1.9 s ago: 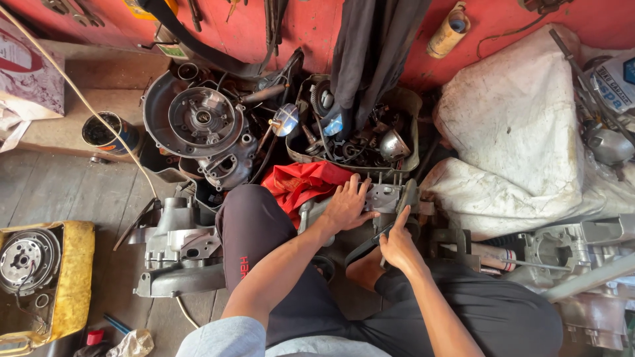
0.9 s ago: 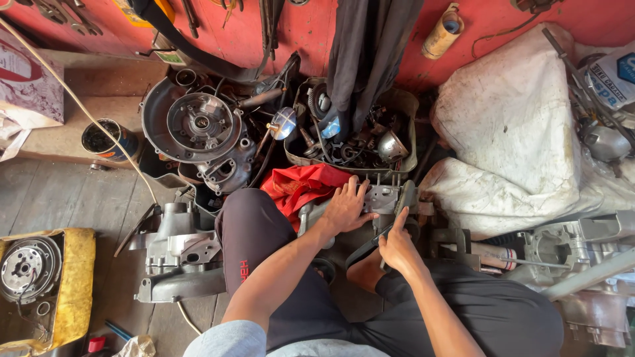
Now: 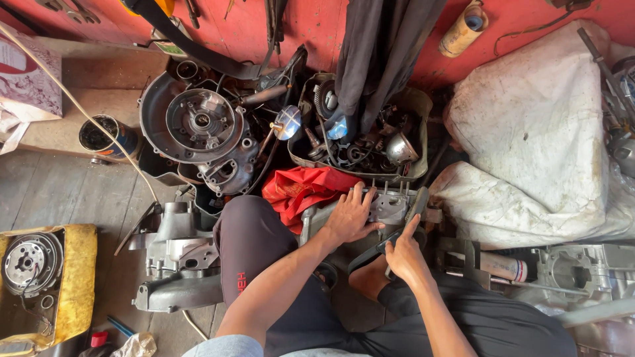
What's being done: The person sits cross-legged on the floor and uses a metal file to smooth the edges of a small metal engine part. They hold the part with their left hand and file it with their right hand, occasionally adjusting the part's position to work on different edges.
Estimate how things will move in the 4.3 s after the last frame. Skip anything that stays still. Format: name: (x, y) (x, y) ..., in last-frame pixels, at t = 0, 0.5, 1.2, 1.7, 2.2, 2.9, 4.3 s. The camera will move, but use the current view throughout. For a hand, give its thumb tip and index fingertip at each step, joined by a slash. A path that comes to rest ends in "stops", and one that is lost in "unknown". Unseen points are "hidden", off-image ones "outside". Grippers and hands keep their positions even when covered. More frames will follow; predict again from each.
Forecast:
right hand: (387, 247)/(418, 216) (385, 251)/(414, 221) (383, 251)/(415, 222) (382, 250)/(421, 220) (381, 252)/(415, 223) (383, 259)/(413, 225) (385, 259)/(414, 222)

